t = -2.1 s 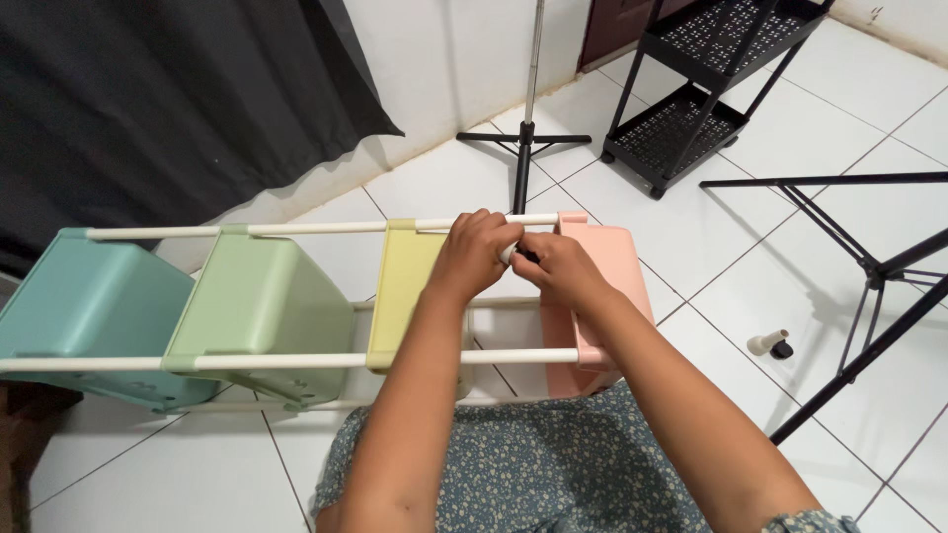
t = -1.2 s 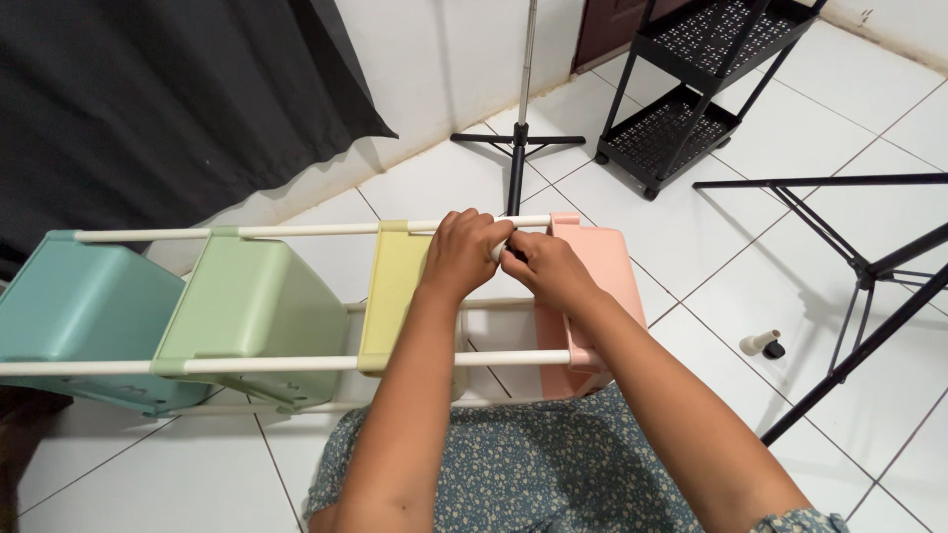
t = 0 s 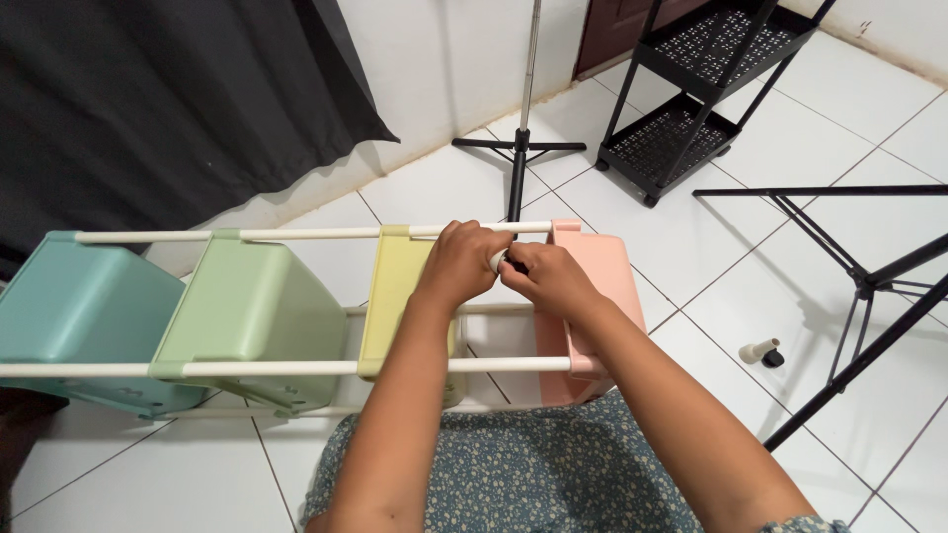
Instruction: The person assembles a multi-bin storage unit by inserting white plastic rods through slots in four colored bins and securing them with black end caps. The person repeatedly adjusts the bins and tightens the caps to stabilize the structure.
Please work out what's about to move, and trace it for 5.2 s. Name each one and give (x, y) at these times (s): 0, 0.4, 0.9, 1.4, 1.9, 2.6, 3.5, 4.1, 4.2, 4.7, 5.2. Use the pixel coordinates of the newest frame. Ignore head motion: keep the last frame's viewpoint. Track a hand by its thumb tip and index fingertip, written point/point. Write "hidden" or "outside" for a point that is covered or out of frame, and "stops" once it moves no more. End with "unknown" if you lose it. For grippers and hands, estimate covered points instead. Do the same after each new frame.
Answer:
white plastic caster socket: (496, 261) (496, 264) (496, 263) (498, 267) (501, 256) (496, 254) (500, 250) (501, 245) (504, 241) (492, 252) (493, 261)
black caster wheel: (517, 265) (517, 268) (517, 269) (519, 269) (525, 260) (520, 259) (521, 255) (525, 247) (527, 245) (511, 255) (514, 262)
left hand: (494, 260)/(499, 254) (491, 264)/(496, 259) (492, 264)/(494, 259) (493, 265)/(496, 259) (490, 252)/(499, 244) (485, 255)/(493, 244) (490, 242)/(495, 243) (497, 247)/(505, 219) (502, 252)/(510, 217) (502, 261)/(488, 237) (493, 265)/(494, 249)
right hand: (503, 268)/(516, 270) (502, 273)/(516, 273) (501, 271)/(517, 274) (500, 273)/(515, 274) (505, 266)/(517, 242) (504, 268)/(509, 247) (505, 258)/(511, 244) (510, 254)/(517, 239) (512, 249)/(518, 231) (504, 261)/(507, 249) (502, 268)/(509, 254)

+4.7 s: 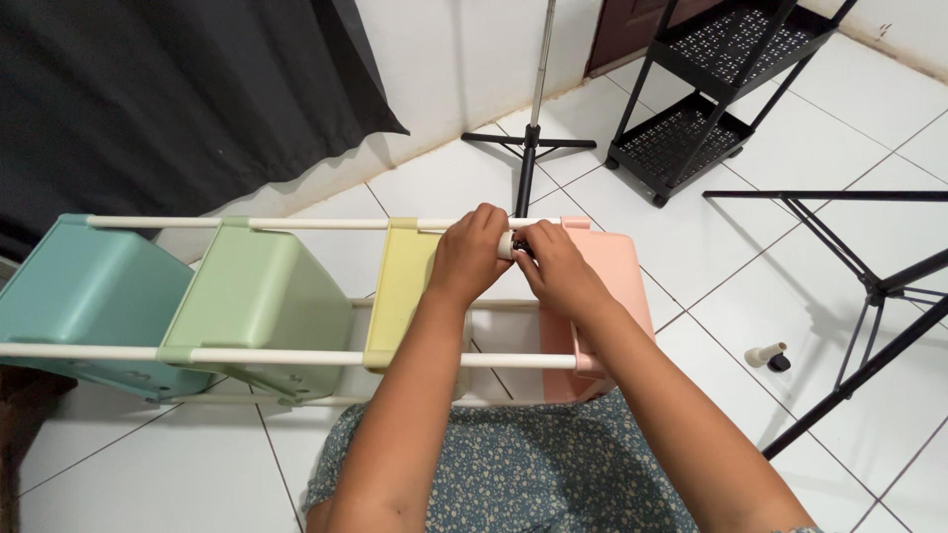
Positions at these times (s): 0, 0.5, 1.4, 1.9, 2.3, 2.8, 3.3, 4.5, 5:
white plastic caster socket: (505, 244) (506, 253) (514, 253) (521, 251) (518, 239) (505, 257) (504, 252) (663, 248) (786, 239)
black caster wheel: (524, 247) (526, 254) (530, 250) (537, 248) (538, 250) (528, 257) (518, 246) (681, 263) (840, 293)
left hand: (514, 254)/(501, 229) (505, 258)/(507, 242) (506, 252)/(523, 235) (516, 241)/(526, 231) (521, 257)/(526, 215) (507, 261)/(505, 248) (499, 256)/(500, 243) (649, 224)/(648, 227) (763, 254)/(763, 219)
right hand: (517, 254)/(520, 241) (514, 261)/(522, 247) (520, 258)/(526, 262) (524, 254)/(519, 259) (521, 253)/(530, 243) (515, 267)/(523, 254) (513, 257)/(522, 257) (661, 240)/(668, 261) (845, 276)/(813, 282)

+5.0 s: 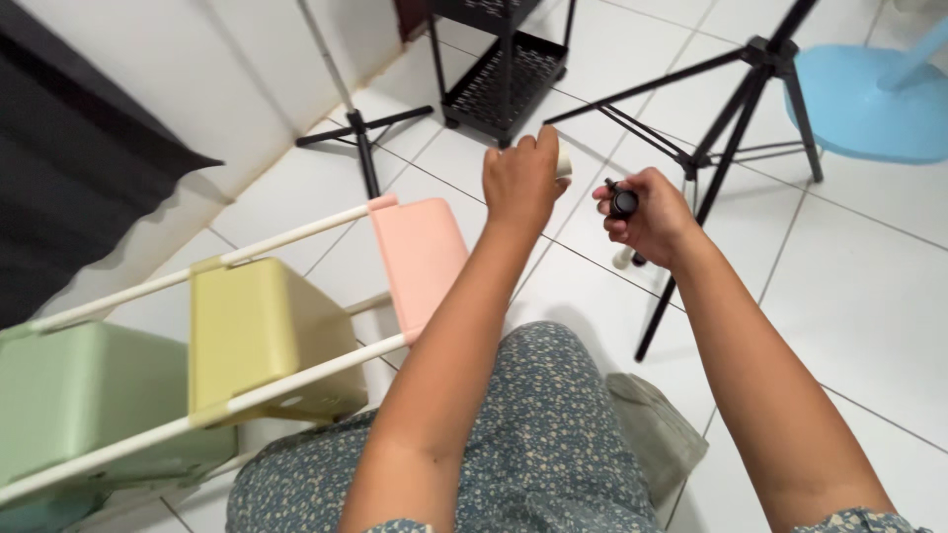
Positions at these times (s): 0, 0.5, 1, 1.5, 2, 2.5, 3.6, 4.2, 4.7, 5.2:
pastel four-bin storage rack: (200, 363) (200, 363) (200, 363) (200, 363) (200, 363) (200, 363) (216, 353) (231, 357) stops
white plastic caster socket: (561, 167) (604, 249) (620, 274) (622, 268) (625, 280) stops
black caster wheel: (622, 201) (616, 286) (633, 292) (643, 279) stops
left hand: (560, 184)/(545, 152) (600, 260)/(589, 253) (617, 276)/(615, 267) (618, 276)/(619, 261) (607, 273)/(607, 257) (614, 260)/(618, 247) (295, 228)/(290, 214) (270, 235)/(267, 249) (261, 236)/(265, 250) (238, 230)/(242, 248)
right hand: (627, 183)/(604, 197) (615, 276)/(626, 279) (629, 302)/(632, 286) (623, 296)/(635, 291) (776, 274)/(755, 244) (818, 300)/(797, 258) (502, 284)/(493, 253) (344, 216)/(344, 196) (376, 233)/(366, 215) (377, 225)/(359, 202)

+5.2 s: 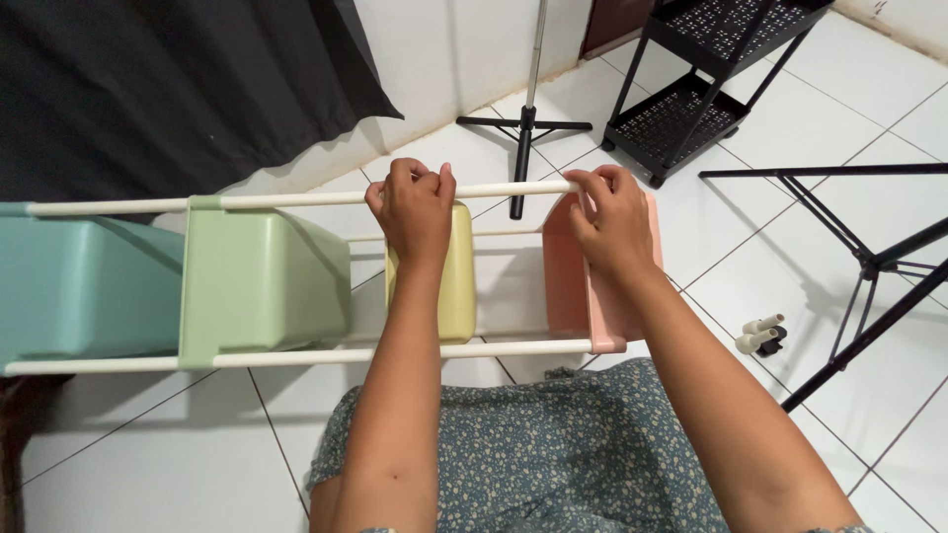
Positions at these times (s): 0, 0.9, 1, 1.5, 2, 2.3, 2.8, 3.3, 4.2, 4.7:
pastel four-bin storage rack: (353, 281) (358, 278) (356, 278) (355, 270) (352, 246) (330, 251) (342, 252) (327, 255) (322, 269) (315, 273)
black caster with white socket: hidden (609, 166) (609, 159) (597, 145) (597, 115) (604, 105) (625, 117) (616, 113) (641, 202) (607, 240)
left hand: (447, 170)/(441, 187) (448, 220)/(415, 207) (447, 225)/(409, 216) (436, 222)/(406, 239) (419, 222)/(398, 242) (417, 251)/(395, 256) (426, 271)/(401, 270) (411, 280)/(389, 261) (421, 246)/(415, 240) (384, 264)/(370, 240)
right hand: (576, 206)/(569, 179) (588, 272)/(583, 251) (590, 279)/(583, 263) (579, 293)/(571, 272) (563, 261)/(580, 229) (561, 257)/(598, 210) (557, 201)/(559, 132) (547, 186)/(551, 109) (560, 253)/(558, 201) (580, 266)/(592, 241)

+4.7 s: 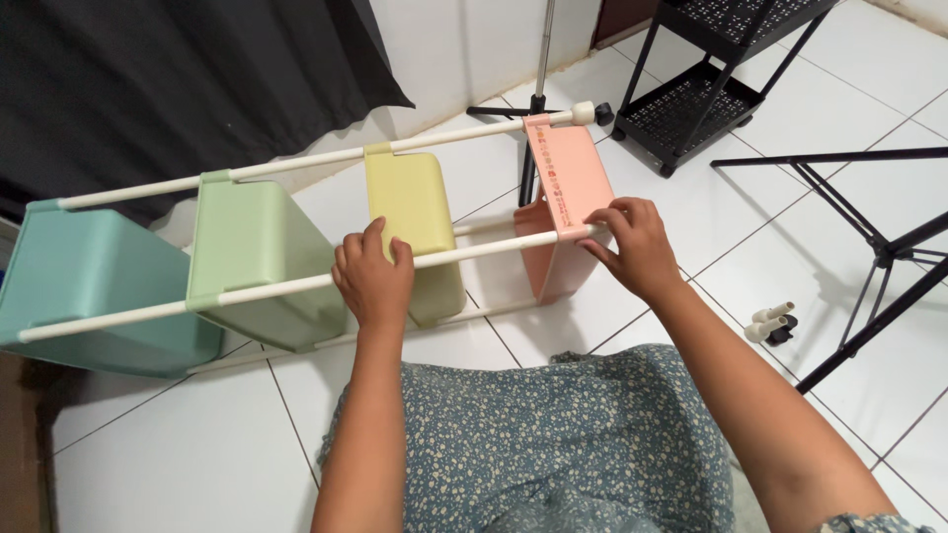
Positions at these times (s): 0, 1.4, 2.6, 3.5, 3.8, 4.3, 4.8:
pastel four-bin storage rack: (329, 259) (280, 261) stops
black caster with white socket: (613, 227) (572, 230) (561, 233) hidden hidden hidden hidden
left hand: (396, 242)/(382, 220) (511, 214)/(476, 181) (505, 213)/(483, 223) stops
right hand: (585, 246)/(597, 221) (547, 249)/(554, 226) (534, 243)/(566, 226) (556, 214)/(574, 230) (552, 214)/(571, 238) (545, 217)/(569, 234) (551, 218)/(561, 225)

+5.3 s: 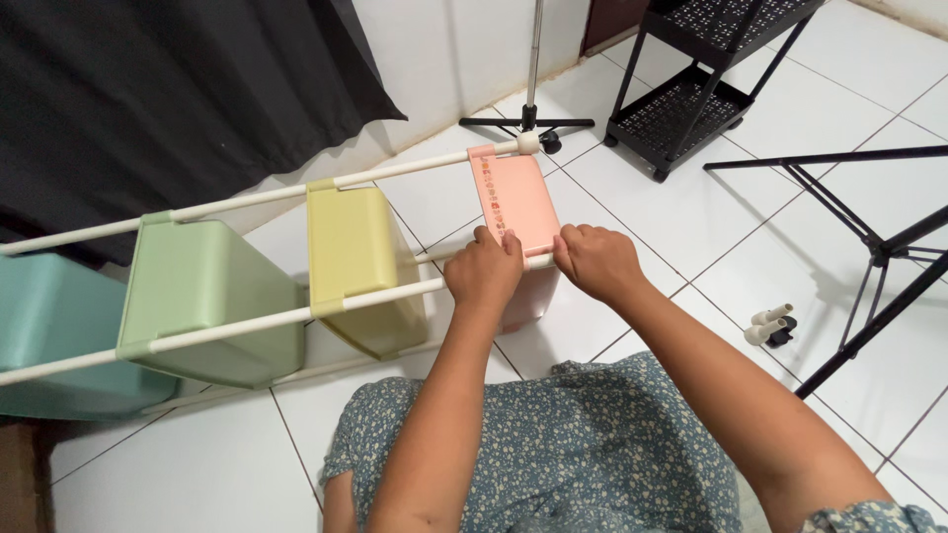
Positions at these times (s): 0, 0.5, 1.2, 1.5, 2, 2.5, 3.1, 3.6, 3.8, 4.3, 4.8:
pastel four-bin storage rack: (277, 295) (300, 289) (318, 285) stops
black caster with white socket: hidden (627, 202) (483, 216) (474, 218) (473, 223) (472, 208) (468, 205) (469, 205) (479, 210) (473, 207) (470, 200)
left hand: (508, 235)/(487, 246) (538, 235)/(513, 243) (474, 230)/(476, 191) (463, 231)/(462, 199) (468, 233)/(474, 209) (459, 221)/(449, 209) (474, 223)/(452, 200) (470, 219)/(453, 204) (481, 228)/(468, 203) (473, 223)/(457, 201) (470, 221)/(454, 201)
right hand: (557, 237)/(569, 245) (634, 194)/(647, 204) (482, 233)/(478, 197) (468, 237)/(473, 195) (468, 235)/(477, 219) (474, 222)/(478, 191) (471, 226)/(484, 188) (489, 209)/(490, 194) (495, 196)/(500, 188) (494, 198)/(489, 203) (487, 211)/(480, 207)

